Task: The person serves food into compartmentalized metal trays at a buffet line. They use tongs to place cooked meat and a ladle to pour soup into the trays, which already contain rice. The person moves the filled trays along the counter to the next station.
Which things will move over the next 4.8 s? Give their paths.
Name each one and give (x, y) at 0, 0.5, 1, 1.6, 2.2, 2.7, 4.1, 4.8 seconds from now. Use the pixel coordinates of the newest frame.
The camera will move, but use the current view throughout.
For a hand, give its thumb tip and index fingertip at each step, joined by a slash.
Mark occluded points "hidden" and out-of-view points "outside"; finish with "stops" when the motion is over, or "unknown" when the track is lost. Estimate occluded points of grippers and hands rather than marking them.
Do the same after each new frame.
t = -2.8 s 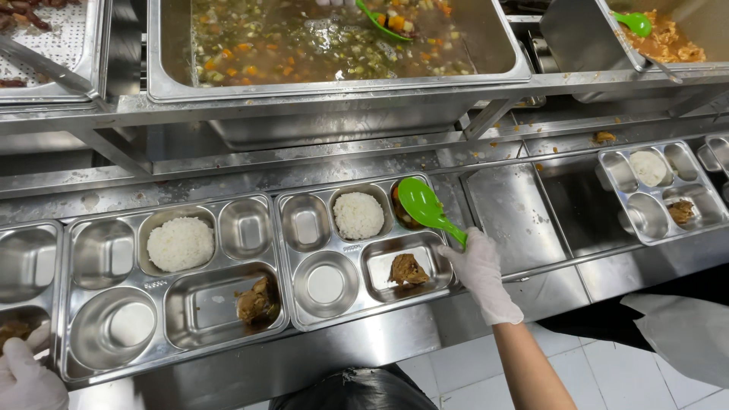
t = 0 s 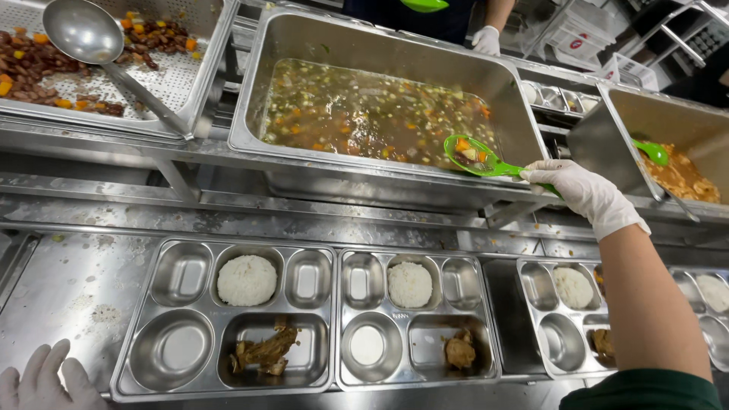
green plastic serving spoon: (487, 162) (504, 240) (496, 288) (546, 286) (450, 137) (413, 158) (460, 273) (463, 278)
metal compartment tray with rice and chicken: (567, 315) (567, 315) (567, 315) (600, 309) (654, 304) stops
metal compartment tray with rice and chicken: (416, 317) (416, 317) (416, 317) (470, 306) (516, 306) stops
metal compartment tray with rice and chicken: (230, 319) (230, 319) (230, 319) (310, 314) (365, 311) stops
left hand: (81, 366)/(76, 375) (70, 361)/(73, 347) (81, 354)/(102, 360) (233, 359)/(219, 347) (258, 344)/(252, 336) (248, 342)/(259, 329) stops
right hand: (524, 182)/(525, 188) (539, 266)/(544, 275) (511, 315)/(521, 326) (529, 331)/(585, 335) (471, 143)/(481, 144) (433, 161)/(445, 168) (493, 286)/(503, 287) (495, 300)/(501, 306)

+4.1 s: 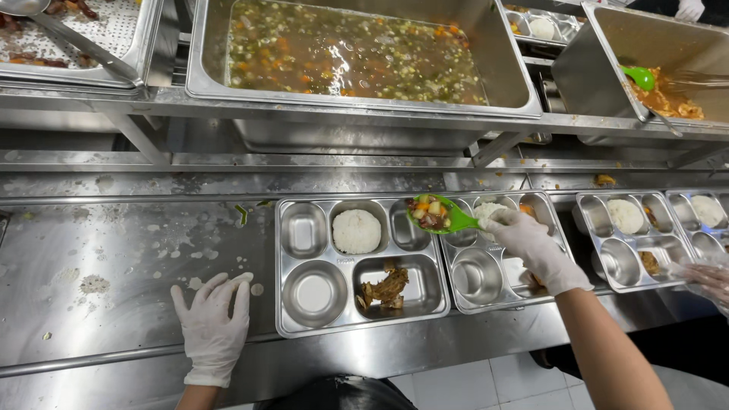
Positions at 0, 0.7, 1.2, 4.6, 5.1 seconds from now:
green plastic serving spoon: (449, 216) (452, 221) (557, 215) (199, 262) (355, 164)
metal compartment tray with rice and chicken: hidden hidden hidden (148, 293) (262, 273)
left hand: (243, 295)/(250, 288) (244, 298)/(251, 292) (235, 299)/(243, 296) outside unknown
right hand: (481, 226)/(492, 227) (484, 239)/(490, 245) (585, 242)/(577, 255) (181, 303)/(214, 308) (362, 218)/(375, 220)

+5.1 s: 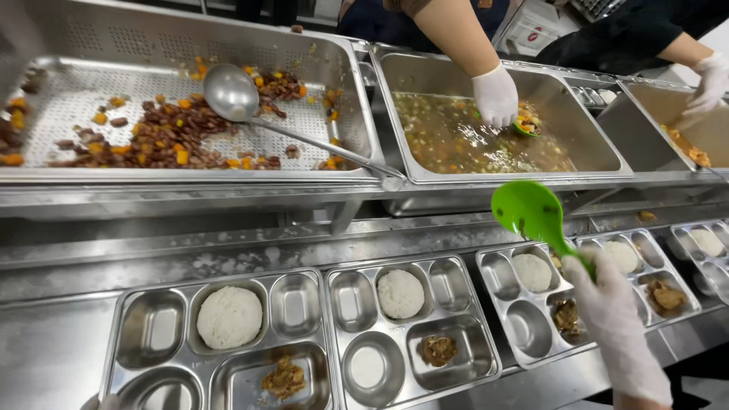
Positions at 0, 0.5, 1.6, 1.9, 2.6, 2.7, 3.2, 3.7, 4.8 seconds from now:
green plastic serving spoon: (541, 223) (457, 159) (508, 152) (523, 233) (524, 251) (532, 215) (436, 146) (452, 135) (378, 265)
metal compartment tray with rice and chicken: (143, 385) (262, 360) stops
right hand: (564, 267)/(566, 267) (475, 162)/(475, 162) (543, 169)/(547, 177) (563, 249)/(563, 258) (566, 272)/(561, 277) (575, 243)/(570, 245) (451, 150)/(456, 154) (482, 149)/(483, 155) (421, 262)/(423, 270)

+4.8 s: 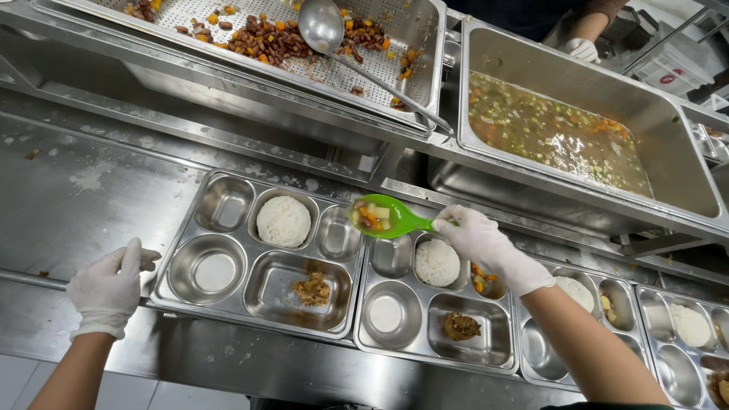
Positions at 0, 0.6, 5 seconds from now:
green plastic serving spoon: (396, 219) (394, 182) hidden
right hand: (438, 229)/(438, 239) (437, 205)/(437, 194) outside

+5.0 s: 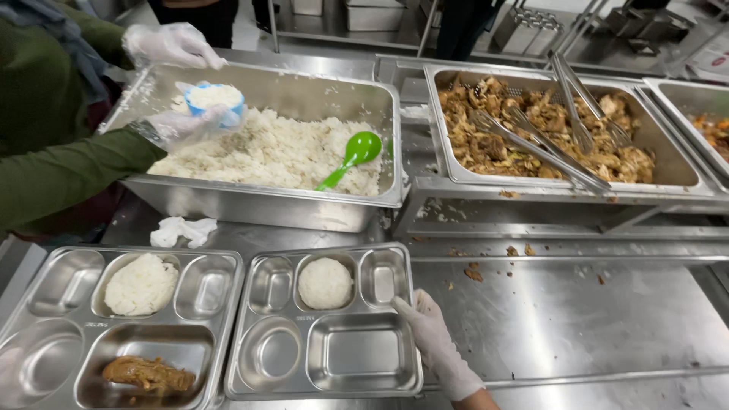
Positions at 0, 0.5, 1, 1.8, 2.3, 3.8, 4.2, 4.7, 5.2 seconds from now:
metal compartment tray with rice: (325, 321) (519, 314) (601, 297) (621, 273) stops
metal compartment tray with rice and drumstick: hidden hidden (440, 328) (531, 316) stops
metal serving tongs: (540, 151) (540, 151) (540, 151) (533, 144) (557, 115) (646, 122) outside outside outside
piece of cooked chicken: hidden hidden hidden hidden hidden (585, 79) (728, 191) (712, 335) outside
right hand: (396, 306)/(414, 317) (588, 311)/(576, 318) (650, 293)/(667, 307) (546, 178)/(557, 162) (581, 125)/(596, 119) (664, 145)/(656, 149) outside outside outside

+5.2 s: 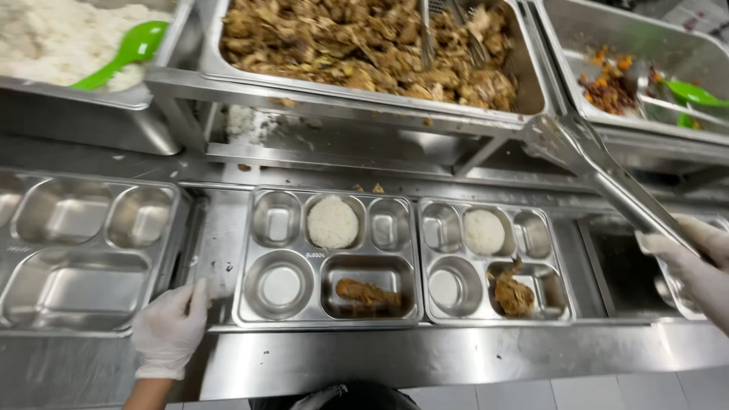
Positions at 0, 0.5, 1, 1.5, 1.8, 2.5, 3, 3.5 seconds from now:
metal serving tongs: (615, 184) (380, 41) outside (304, 39) (300, 29) (361, 50) (386, 55) (129, 252)
piece of cooked chicken: hidden hidden hidden hidden hidden outside outside (47, 302)
left hand: (199, 288)/(202, 308) (207, 293)/(203, 325) (229, 298)/(225, 314) (249, 296)/(237, 310) (261, 298)/(252, 311) (248, 296)/(237, 315) (253, 293)/(245, 308) (257, 306)/(243, 322)
right hand: (643, 244)/(637, 242) (408, 71)/(435, 68) (420, 28)/outside (337, 58)/(324, 32) (339, 57)/(327, 27) (384, 85)/(384, 81) (423, 94)/(427, 107) (167, 252)/(181, 231)

